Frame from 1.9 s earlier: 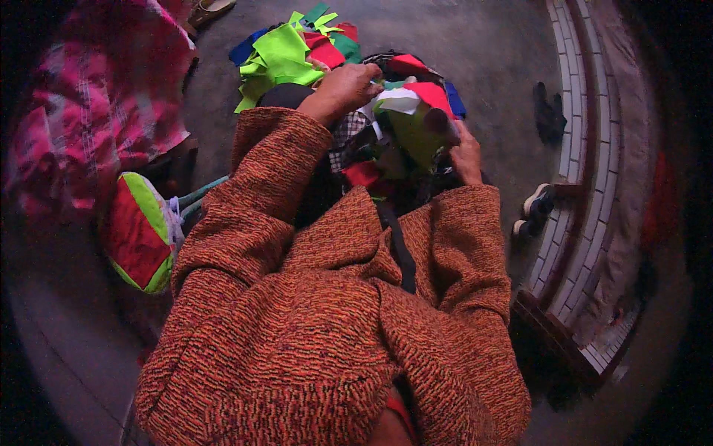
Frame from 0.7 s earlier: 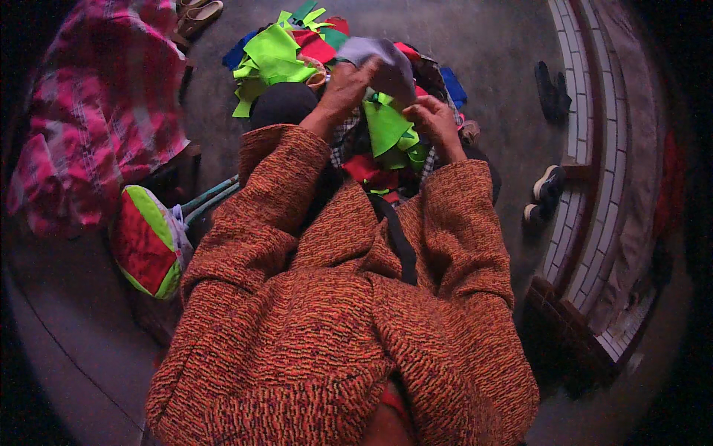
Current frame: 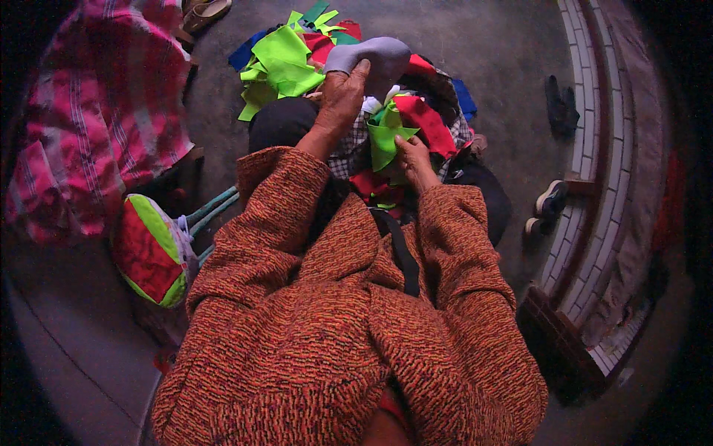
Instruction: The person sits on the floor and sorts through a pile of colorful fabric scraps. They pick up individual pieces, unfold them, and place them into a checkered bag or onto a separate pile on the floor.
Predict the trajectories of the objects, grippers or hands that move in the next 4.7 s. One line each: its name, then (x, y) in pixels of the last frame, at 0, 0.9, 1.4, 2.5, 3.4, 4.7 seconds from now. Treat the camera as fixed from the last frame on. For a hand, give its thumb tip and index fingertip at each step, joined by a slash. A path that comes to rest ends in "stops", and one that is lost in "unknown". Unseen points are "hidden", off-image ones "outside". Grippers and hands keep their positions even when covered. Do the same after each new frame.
gray fabric scrap: (375, 60) (392, 100) hidden hidden hidden hidden
neon green fabric scrap: (387, 134) (461, 105) (377, 100) (364, 107) hidden hidden
neon green fabric scrap: hidden hidden hidden (451, 138) (401, 102) (387, 107)
left hand: (367, 61)/(372, 54) (384, 89)/(395, 84) (372, 83)/(378, 82) (370, 79)/(373, 76) (383, 85)/(387, 82) (382, 88)/(377, 77)
right hand: (397, 136)/(398, 135) (504, 95)/(503, 86) (376, 142)/(372, 129) (471, 129)/(473, 121) (383, 157)/(373, 142) (416, 101)/(414, 91)

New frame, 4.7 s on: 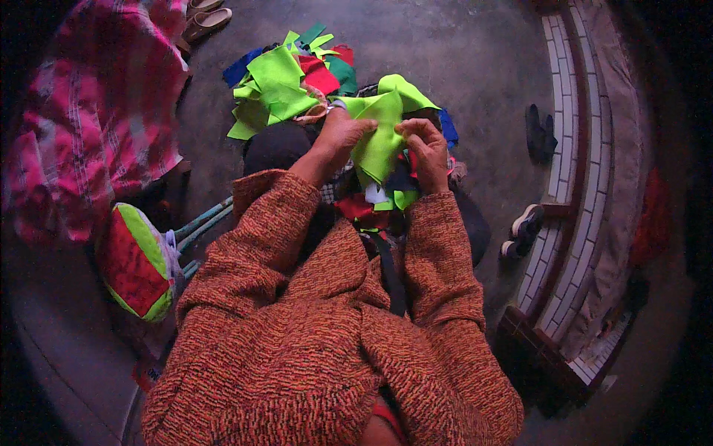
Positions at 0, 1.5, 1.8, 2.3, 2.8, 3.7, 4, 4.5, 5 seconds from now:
neon green fabric scrap: (379, 136) (361, 104) (289, 56) (273, 79) stops
neon green fabric scrap: (407, 91) (349, 60) (277, 34) hidden hidden hidden hidden hidden hidden
dark green fabric scrap: hidden hidden hidden hidden hidden (420, 153) (417, 147) (431, 149) (386, 142)
pale gray fabric scrap: hidden hidden hidden hidden hidden (452, 151) (447, 145) (473, 155) (437, 156)
left hand: (379, 120)/(374, 108) (347, 90)/(344, 80) (263, 46)/(260, 45) (333, 89)/(335, 82) (353, 81)/(355, 78) (357, 82)/(355, 77) (362, 99)/(362, 94) (379, 158)/(382, 158) (385, 136)/(389, 132)
right hand: (408, 133)/(407, 124) (430, 187)/(428, 184) (465, 197)/(461, 195) (402, 184)/(412, 175) (364, 166)/(367, 133) (441, 168)/(439, 159) (447, 155)/(441, 151) (468, 155)/(459, 144) (435, 157)/(424, 150)

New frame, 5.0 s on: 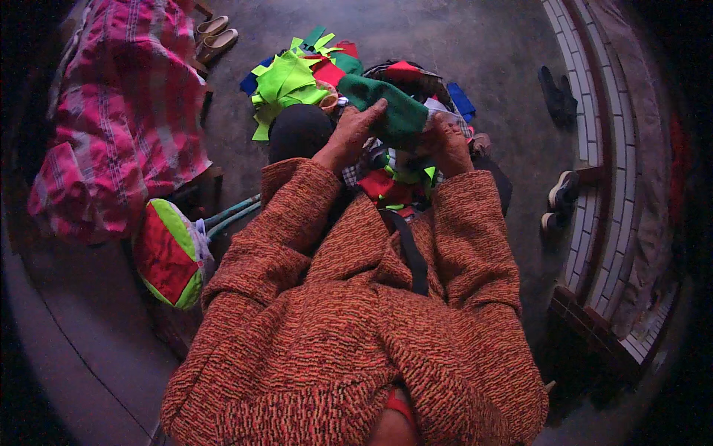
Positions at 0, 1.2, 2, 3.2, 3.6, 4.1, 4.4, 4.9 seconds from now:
dark green fabric scrap: (388, 109) (348, 102) (344, 100) (353, 100) (336, 98) (312, 94) (314, 93) (321, 91)
pale gray fabric scrap: (442, 116) (367, 107) (364, 107) (377, 114) hidden hidden hidden hidden
rounded neon green fabric scrap: hidden (409, 125) (402, 128) (444, 96) (380, 98) (354, 98) (357, 94) (361, 97)
white fabric scrap: hidden hidden hidden hidden hidden (396, 111) (401, 107) (424, 103)
left hand: (382, 101)/(389, 100) (360, 100)/(357, 94) (359, 104)/(354, 96) (371, 106)/(370, 102) (371, 101)/(376, 110) (342, 94)/(338, 90) (348, 94)/(345, 93) (354, 94)/(350, 93)
right hand: (439, 117)/(429, 113) (417, 153)/(413, 149) (407, 145)/(401, 121) (466, 87)/(464, 88) (359, 142)/(356, 128) (424, 106)/(424, 92) (401, 127)/(389, 117) (442, 103)/(438, 99)

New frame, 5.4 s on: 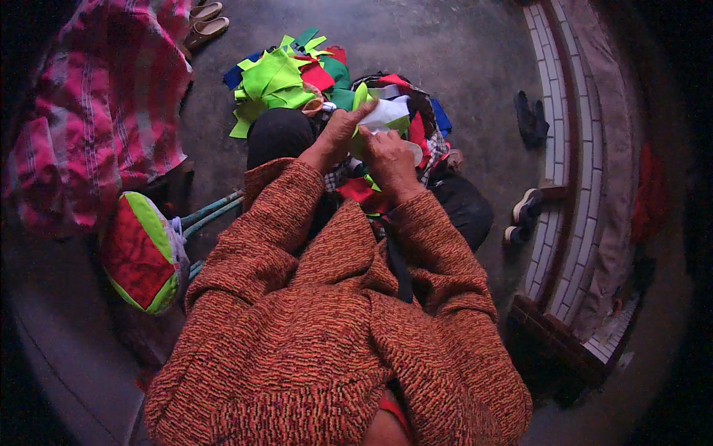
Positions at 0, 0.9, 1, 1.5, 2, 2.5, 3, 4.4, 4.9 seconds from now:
rounded neon green fabric scrap: (363, 105) (356, 87) (357, 88) (352, 88) (359, 92) (369, 93) (360, 98) (361, 99) hidden
white fabric scrap: (385, 114) (379, 117) (381, 118) (373, 122) (377, 123) (381, 122) (372, 142) hidden hidden
red and black fabric pieces: (418, 132) (413, 135) (409, 134) (432, 127) (470, 126) (515, 104) (560, 79) (392, 116) (260, 21)
left hand: (366, 102)/(376, 113) (368, 113)/(364, 111) (369, 114)/(364, 113) (361, 112)/(356, 108) (366, 113)/(363, 113) (366, 117)/(358, 118) (360, 121)/(352, 116) (380, 119)/(385, 113) (222, 40)/(234, 33)
right hand: (370, 148)/(361, 131) (411, 144)/(423, 137) (407, 144)/(414, 140) (453, 124)/(445, 114) (495, 129)/(474, 107) (551, 117)/(532, 80) (558, 123)/(541, 81) (388, 153)/(395, 125) (478, 170)/(479, 161)

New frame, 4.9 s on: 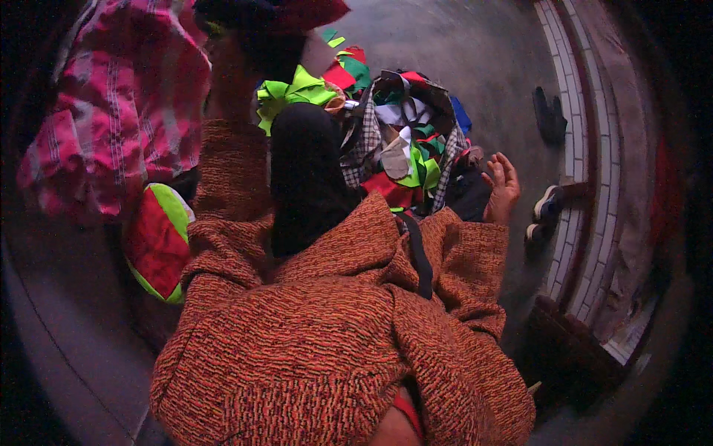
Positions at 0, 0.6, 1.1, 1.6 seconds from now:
red and black fabric pieces: (278, 22) (316, 69) stops
left hand: (243, 40)/(255, 33) (329, 36)/(313, 25) (364, 54)/(356, 48) (377, 53)/(375, 49)
right hand: (497, 162)/(499, 153) (452, 158)/(458, 148) (414, 118)/(437, 110) (383, 132)/(391, 122)

